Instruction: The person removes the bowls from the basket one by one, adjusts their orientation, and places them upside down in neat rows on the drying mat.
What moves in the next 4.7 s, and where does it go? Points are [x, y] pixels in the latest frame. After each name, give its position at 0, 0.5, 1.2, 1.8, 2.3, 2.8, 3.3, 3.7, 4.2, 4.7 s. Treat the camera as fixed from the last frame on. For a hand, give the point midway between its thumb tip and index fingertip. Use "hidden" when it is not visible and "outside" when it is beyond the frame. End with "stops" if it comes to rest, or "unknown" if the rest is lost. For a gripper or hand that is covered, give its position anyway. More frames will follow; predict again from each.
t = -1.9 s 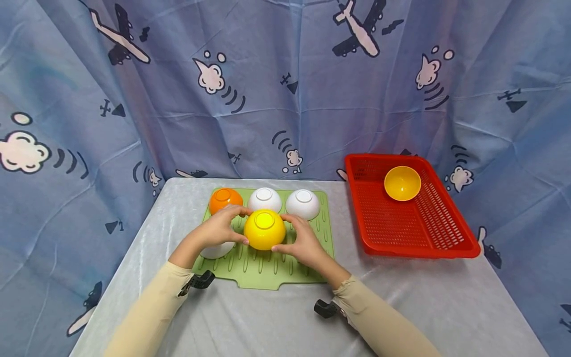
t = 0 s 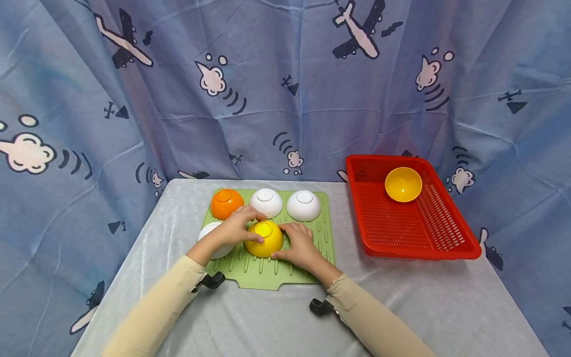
yellow bowl: [403, 184] [403, 184] [403, 184] [403, 184] [403, 184] [402, 185] [395, 184] [393, 184] [391, 180] [393, 174]
right hand: [284, 240] [285, 239] [312, 213] [379, 171] [407, 173] [413, 182] [409, 185] [407, 185] [405, 181] [406, 175]

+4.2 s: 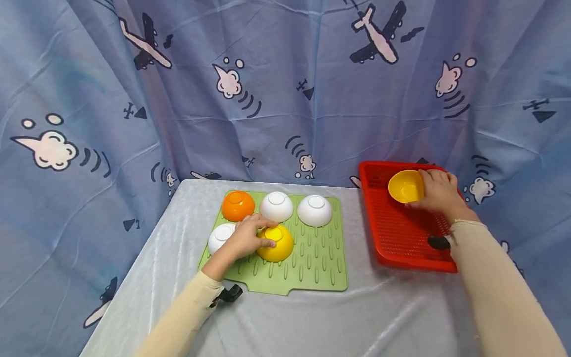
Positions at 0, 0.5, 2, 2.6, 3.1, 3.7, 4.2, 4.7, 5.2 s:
yellow bowl: [407, 187] [410, 181] [339, 226] [326, 237] [320, 241] [315, 240] [310, 232] [314, 238] [315, 238]
left hand: [287, 234] [286, 234] [286, 234] [288, 229] [310, 244] stops
right hand: [421, 189] [423, 182] [352, 229] [339, 239] [334, 243] [331, 243] [339, 232] [335, 237] [335, 236]

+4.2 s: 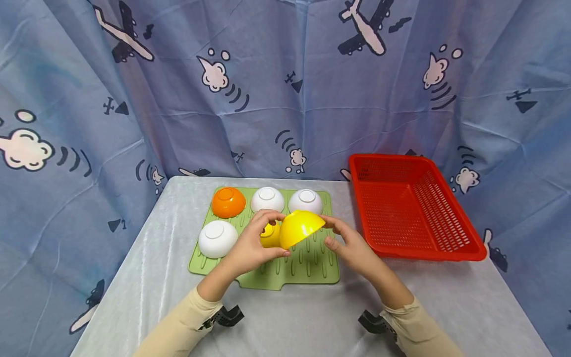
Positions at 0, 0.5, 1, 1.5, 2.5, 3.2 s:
yellow bowl: [301, 228] [304, 233] [305, 233] [309, 231] [308, 236] [309, 240]
right hand: [329, 226] [326, 232] [326, 230] [329, 233] [328, 237] [328, 241]

